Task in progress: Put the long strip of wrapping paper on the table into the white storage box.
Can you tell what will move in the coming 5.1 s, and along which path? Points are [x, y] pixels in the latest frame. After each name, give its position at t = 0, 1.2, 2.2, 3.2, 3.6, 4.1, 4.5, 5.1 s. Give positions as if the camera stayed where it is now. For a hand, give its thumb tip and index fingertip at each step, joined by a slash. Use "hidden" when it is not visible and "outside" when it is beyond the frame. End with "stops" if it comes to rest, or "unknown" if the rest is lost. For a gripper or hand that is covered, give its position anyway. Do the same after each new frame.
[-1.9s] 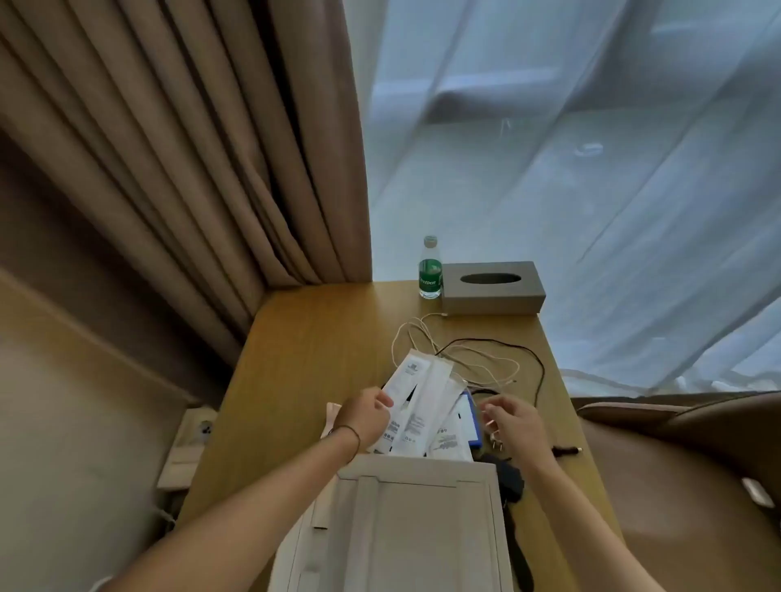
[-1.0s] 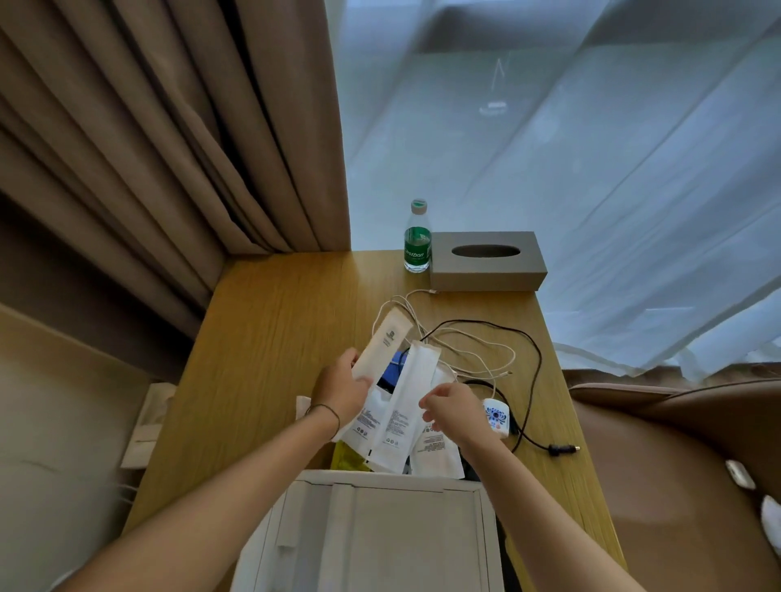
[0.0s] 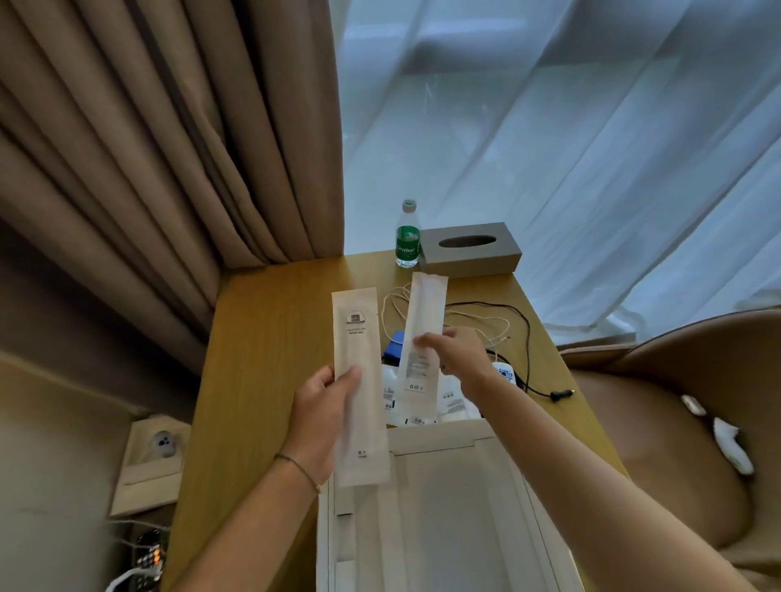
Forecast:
long white packet with logo: [360, 386] [350, 472] [356, 496] [450, 528] stops
long white printed packet: [422, 347] [429, 520] [429, 533] [421, 542] stops
long white printed packet: [437, 367] [437, 367] [437, 367] [437, 367] [437, 367] [437, 367] [437, 367] [429, 398]
left hand: [359, 368]/[363, 367] [344, 462]/[349, 449] [353, 484]/[358, 474] [441, 527]/[448, 518] [447, 531]/[443, 529] [445, 493]/[441, 489] [398, 406]/[410, 406] [375, 398]/[387, 392]
right hand: [415, 339]/[421, 345] [421, 527]/[435, 519] [424, 531]/[435, 544] [469, 479]/[465, 489] [470, 479]/[467, 489] [468, 428]/[462, 437] [442, 367]/[430, 367] [445, 381]/[436, 374]

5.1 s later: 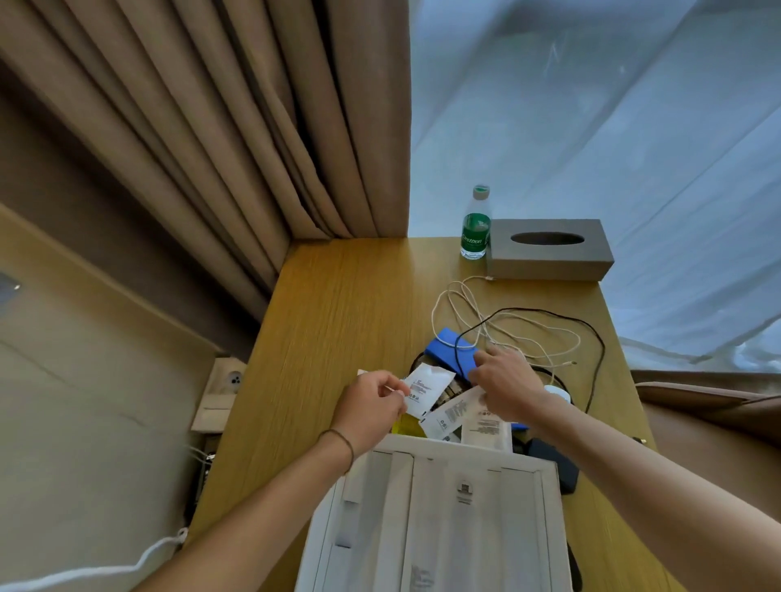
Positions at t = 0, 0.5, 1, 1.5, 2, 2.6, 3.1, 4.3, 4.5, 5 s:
long white printed packet: [467, 404] [494, 368] [490, 406] [505, 467] [489, 559] [492, 563] [480, 552] [482, 561] stops
square white sachet: [425, 387] [420, 383] [422, 379] [419, 364] [402, 463] [397, 500] [399, 510] [432, 581] stops
left hand: [396, 400]/[409, 398] [398, 380]/[399, 373] [427, 385]/[405, 350] [426, 367]/[423, 357] [398, 461]/[404, 452] [390, 500]/[397, 487] [393, 516]/[385, 462] [428, 552]/[436, 522] [445, 527]/[457, 506] [417, 419]/[433, 418]
right hand: [482, 394]/[474, 384] [504, 364]/[507, 364] [488, 410]/[496, 346] [498, 443]/[487, 433] [475, 510]/[467, 530] [497, 543]/[488, 546] [486, 542]/[477, 542] [481, 485]/[480, 494] [487, 443]/[483, 448] [491, 408]/[476, 395]

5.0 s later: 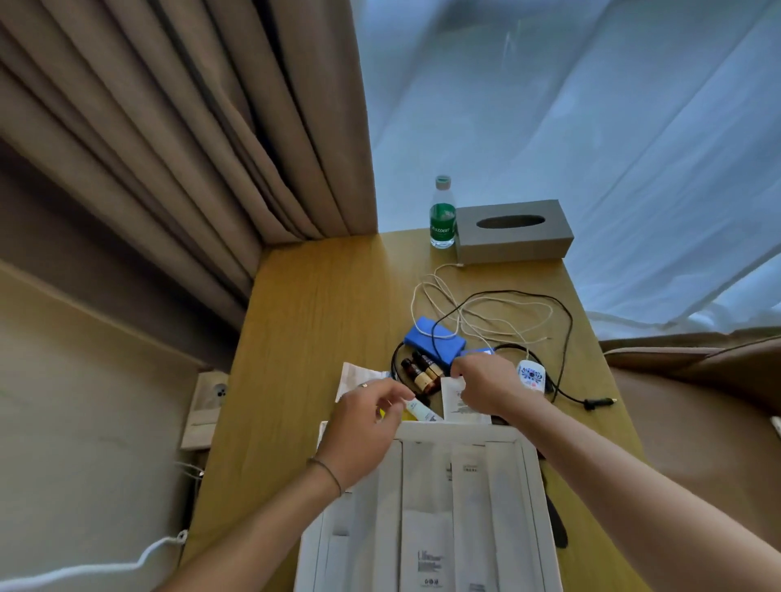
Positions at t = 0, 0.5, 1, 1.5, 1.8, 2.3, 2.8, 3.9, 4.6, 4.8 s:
square white sachet: [463, 402] [445, 392] [420, 372] [451, 416] [440, 440] [424, 491] [421, 486] [422, 476] stops
pale pink packet with striped edge: [360, 380] [360, 380] [372, 387] [372, 379] [355, 349] [342, 379] [344, 430] [447, 530] [474, 563] [472, 559]
left hand: [399, 402]/[413, 400] [370, 371]/[382, 371] [365, 389]/[372, 365] [368, 394]/[365, 373] [367, 372]/[349, 347] [351, 378]/[344, 371] [344, 433]/[343, 427] [446, 540]/[439, 521] [468, 566]/[460, 540] [461, 538]/[460, 499]
right hand: [470, 387]/[455, 376] [462, 367]/[458, 375] [444, 362]/[447, 370] [476, 390]/[469, 391] [466, 429]/[463, 415] [429, 478]/[429, 473] [431, 469]/[430, 475] [477, 468]/[470, 476] [492, 473]/[482, 478] [491, 450]/[481, 458]

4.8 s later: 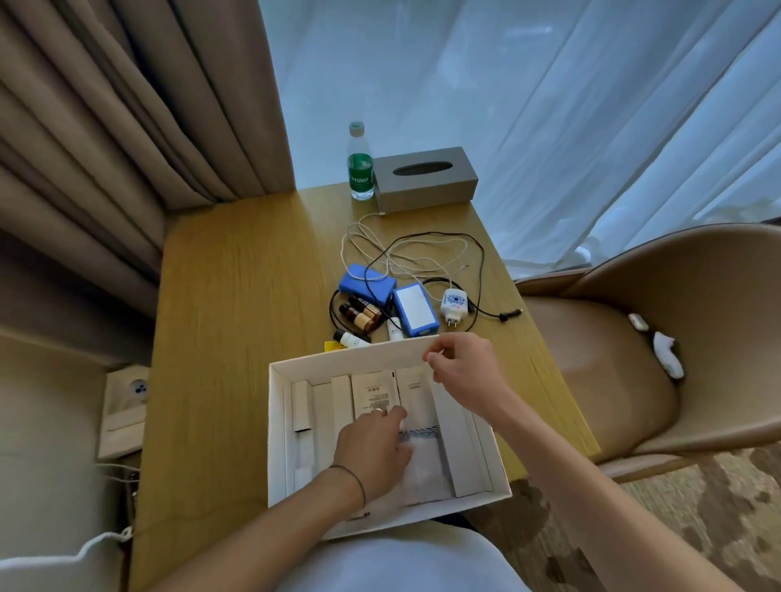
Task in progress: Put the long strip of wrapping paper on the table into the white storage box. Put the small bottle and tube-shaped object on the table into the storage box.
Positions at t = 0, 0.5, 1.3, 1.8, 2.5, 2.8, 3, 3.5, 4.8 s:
small brown bottle: [366, 309] [366, 309] [352, 308] [384, 285] [384, 300] [370, 326] [356, 361] [328, 442] [323, 495]
small brown bottle: [356, 317] [356, 317] [356, 317] [364, 309] [366, 303] [333, 280] [316, 287] [280, 370] [330, 448]
left hand: [414, 436]/[409, 407] [357, 326]/[365, 316] [318, 312]/[324, 309] [343, 313]/[357, 303] [358, 306]/[357, 300] [338, 290]/[336, 276] [325, 294]/[317, 280] [289, 364]/[276, 336] [333, 441]/[329, 425]
right hand: [430, 354]/[423, 362] [387, 298]/[379, 301] [363, 310]/[366, 308] [378, 286]/[379, 301] [376, 310]/[372, 299] [359, 311]/[358, 327] [343, 344]/[345, 360] [318, 436]/[319, 420] [354, 415]/[342, 410]

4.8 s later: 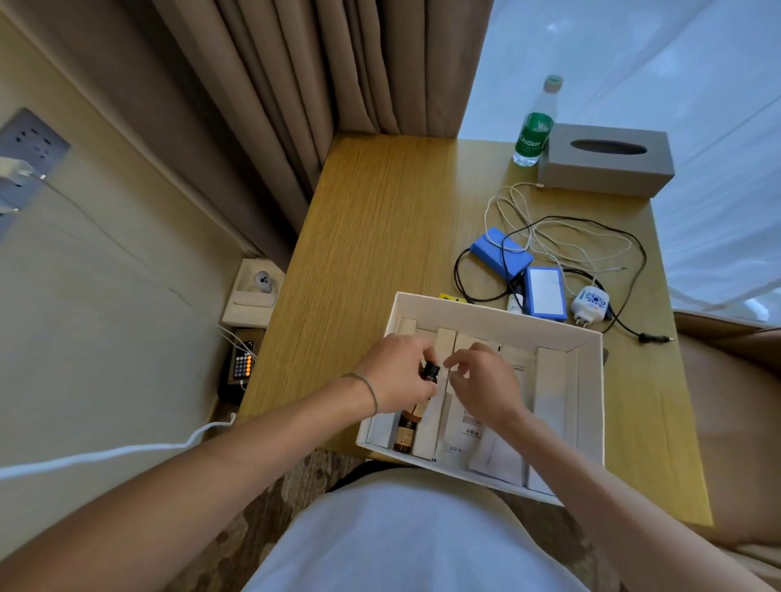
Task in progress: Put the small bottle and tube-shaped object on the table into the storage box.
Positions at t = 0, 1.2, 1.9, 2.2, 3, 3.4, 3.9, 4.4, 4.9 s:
small brown bottle: [423, 388] [412, 424] stops
white tube with black cap: [472, 305] [472, 305] [472, 305] [483, 312] [471, 293] [468, 261] [447, 236] [414, 241] [371, 291]
white tube with black cap: [515, 303] [515, 303] [515, 303] [515, 303] [515, 303] [518, 316] [495, 289] [484, 244] [421, 348]
left hand: [435, 383]/[435, 367] [465, 358]/[466, 364] [474, 274]/[482, 279] [461, 297]/[468, 297] [449, 297]/[448, 287] [445, 282]/[442, 272] [443, 270]/[433, 266] [419, 272]/[416, 257] [380, 319]/[379, 305]
right hand: [455, 369]/[443, 360] [484, 347]/[469, 340] [526, 267]/[512, 268] [526, 280]/[516, 286] [525, 306]/[510, 304] [515, 317]/[505, 312] [496, 297]/[490, 284] [467, 253]/[470, 242] [411, 351]/[413, 341]

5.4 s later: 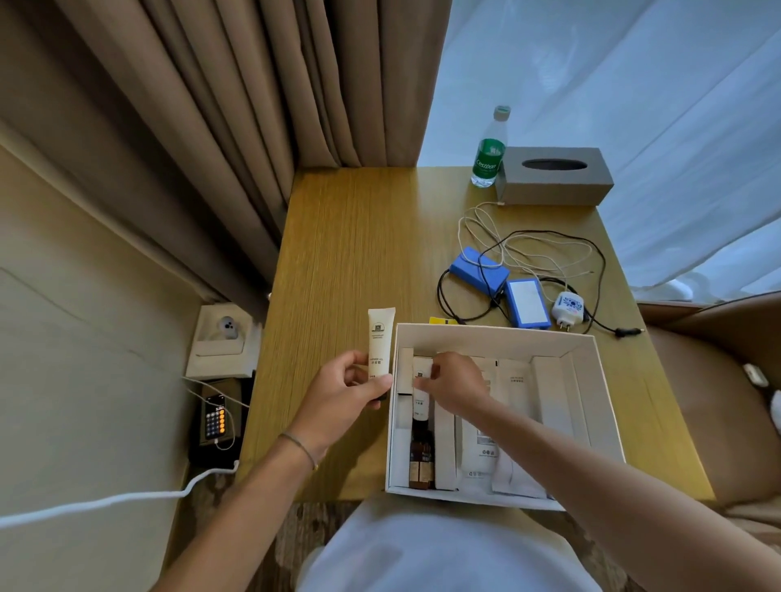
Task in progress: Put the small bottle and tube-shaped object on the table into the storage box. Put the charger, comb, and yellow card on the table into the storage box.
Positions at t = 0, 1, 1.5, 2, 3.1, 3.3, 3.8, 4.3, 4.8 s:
white tube with black cap: [379, 348] [445, 390] [423, 382] [421, 382] [476, 375] stops
white tube with black cap: [421, 393] [425, 414] [425, 414] [425, 414] hidden hidden hidden hidden hidden
white charger with blue QR label: [567, 309] [567, 309] [567, 309] [567, 309] [567, 309] [559, 300] [555, 312] [591, 303] [658, 330]
left hand: [390, 377]/[385, 362] [416, 381]/[425, 354] [399, 373]/[402, 341] [404, 340]/[415, 332] [558, 301]/[562, 299] [581, 305]/[586, 303] [611, 344]/[606, 351] [597, 391]/[600, 386] [607, 417]/[604, 420]
right hand: [411, 382]/[423, 384] [455, 399]/[436, 397] [415, 389]/[428, 390] [421, 365]/[429, 382] [552, 291]/[577, 294] [551, 295]/[573, 298] [556, 304]/[574, 303] [587, 287]/[593, 301] [668, 308]/[656, 324]

